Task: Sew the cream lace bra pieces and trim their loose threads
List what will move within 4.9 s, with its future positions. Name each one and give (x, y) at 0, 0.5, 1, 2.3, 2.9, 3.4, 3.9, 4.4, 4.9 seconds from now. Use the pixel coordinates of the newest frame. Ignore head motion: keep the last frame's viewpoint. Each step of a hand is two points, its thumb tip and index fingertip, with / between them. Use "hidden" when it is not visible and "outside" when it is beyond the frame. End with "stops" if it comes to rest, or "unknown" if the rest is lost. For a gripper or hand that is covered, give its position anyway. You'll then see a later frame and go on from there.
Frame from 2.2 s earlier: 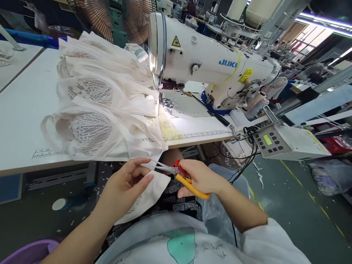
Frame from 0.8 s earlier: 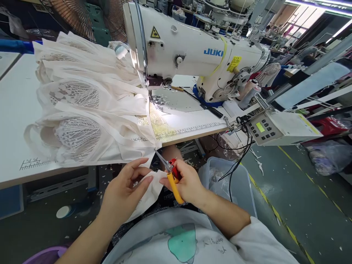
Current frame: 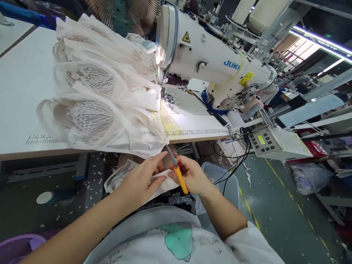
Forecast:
red and orange handled scissors: (177, 169) (187, 166) (181, 157) (149, 133) (148, 151) (148, 155) (150, 154) (153, 150) (153, 149)
cream lace bra: (146, 183) (145, 182) (128, 180) (128, 159) (128, 149) (132, 149) (134, 149) (139, 143) (138, 143)
left hand: (162, 174)/(166, 158) (148, 170)/(147, 164) (140, 151)/(145, 146) (130, 133)/(134, 136) (118, 147)/(134, 143) (119, 149)/(135, 142) (120, 150)/(133, 145) (118, 145)/(136, 136) (119, 145)/(137, 136)
right hand: (163, 178)/(172, 171) (174, 169)/(177, 168) (167, 156)/(172, 159) (156, 138)/(155, 136) (151, 139)/(151, 145) (154, 146)/(150, 149) (156, 145)/(150, 146) (158, 141)/(155, 145) (159, 139)/(156, 144)

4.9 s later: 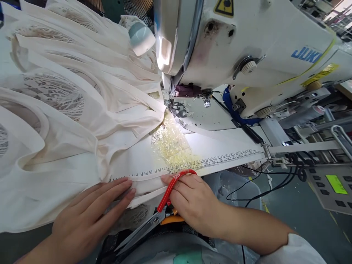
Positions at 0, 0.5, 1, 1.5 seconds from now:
cream lace bra: (141, 204) (136, 210) (140, 207) (140, 205)
left hand: (114, 202)/(137, 195) (114, 210)/(136, 197) (114, 211)/(137, 199) (117, 208)/(134, 197)

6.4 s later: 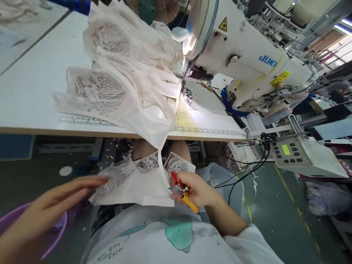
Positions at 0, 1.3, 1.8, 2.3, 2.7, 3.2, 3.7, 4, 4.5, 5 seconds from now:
red and orange handled scissors: (181, 192) (183, 161) (187, 167) (184, 163) (191, 172) (183, 169) (201, 171) (193, 172) (194, 171) (194, 167)
cream lace bra: (135, 185) (144, 186) (164, 178) (163, 180) (158, 176) (164, 169) (174, 186) (174, 182) (174, 179) (170, 177)
left hand: (114, 187)/(122, 182) (161, 174)/(161, 183) (169, 169)/(168, 171) (169, 170)/(168, 174) (166, 166)/(164, 172) unknown
right hand: (172, 201)/(179, 194) (177, 176)/(183, 171) (178, 175)/(185, 171) (177, 177)/(182, 168) (179, 175)/(185, 172) (181, 173)/(188, 170) (191, 182)/(198, 176) (184, 182)/(193, 177) (186, 189)/(187, 168) (182, 178)/(184, 166)

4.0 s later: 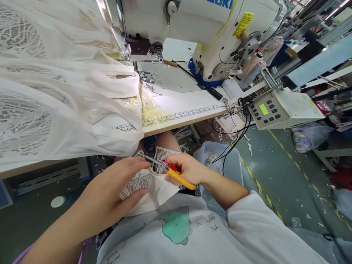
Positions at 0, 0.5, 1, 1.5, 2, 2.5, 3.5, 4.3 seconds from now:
red and orange handled scissors: (169, 170) (169, 170) (165, 167) (170, 161) (182, 170) (184, 170) (170, 162) (171, 160)
cream lace bra: (147, 191) (146, 188) (134, 191) (143, 188) (146, 186) (144, 187) (138, 190) (137, 190)
left hand: (145, 189)/(151, 168) (152, 169)/(151, 176) (137, 178)/(133, 175) (146, 175)/(145, 174) (154, 169)/(152, 175) (152, 168)/(150, 176) (149, 170)/(147, 169) (144, 169)/(139, 168)
right hand: (158, 187)/(171, 175) (158, 196)/(162, 167) (146, 189)/(156, 168) (159, 188)/(171, 167) (182, 198)/(194, 174) (179, 184)/(195, 172) (160, 196)/(170, 164) (148, 187)/(166, 168)

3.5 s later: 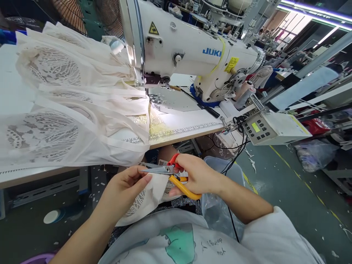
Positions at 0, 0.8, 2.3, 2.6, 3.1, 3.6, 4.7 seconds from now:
red and orange handled scissors: (173, 172) (174, 170) (239, 152) (207, 151) (141, 138) (169, 218) (168, 184)
cream lace bra: (143, 198) (142, 198) (139, 185) (160, 168) stops
cream lace bra: (52, 136) (52, 136) (52, 136) (52, 136) (32, 147) (125, 212) (143, 227)
left hand: (155, 177)/(152, 177) (150, 176)/(146, 176) (125, 221)/(139, 205) (101, 185)/(105, 176) outside (100, 218)/(108, 207) (149, 204)/(140, 217)
right hand: (163, 202)/(173, 174) (153, 193)/(169, 177) (216, 156)/(219, 155) (199, 155)/(208, 156) (140, 150)/(146, 143) (169, 226)/(170, 218) (173, 211)/(182, 183)

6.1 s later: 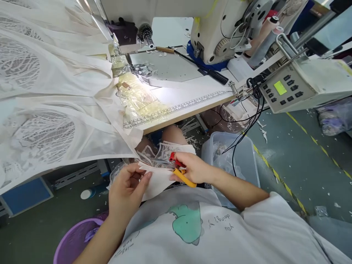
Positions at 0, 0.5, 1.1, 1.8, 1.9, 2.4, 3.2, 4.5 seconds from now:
red and orange handled scissors: (176, 168) (184, 167) (185, 163) (174, 163) (176, 161) (176, 165) (172, 168) (182, 151)
cream lace bra: (155, 182) (155, 180) (152, 183) (165, 183) (167, 182) (143, 185) (135, 187) (133, 187)
left hand: (148, 172)/(141, 172) (146, 172)/(131, 155) (143, 173)/(129, 156) (162, 174)/(165, 169) (167, 171)/(166, 173) (154, 163)/(152, 165) (144, 160)/(143, 163) (146, 156)/(143, 167)
right hand: (166, 183)/(180, 168) (169, 173)/(179, 167) (168, 170)/(178, 163) (160, 180)/(173, 163) (161, 178)/(173, 162) (172, 193)/(183, 171) (166, 204)/(179, 170) (168, 175)/(185, 163)

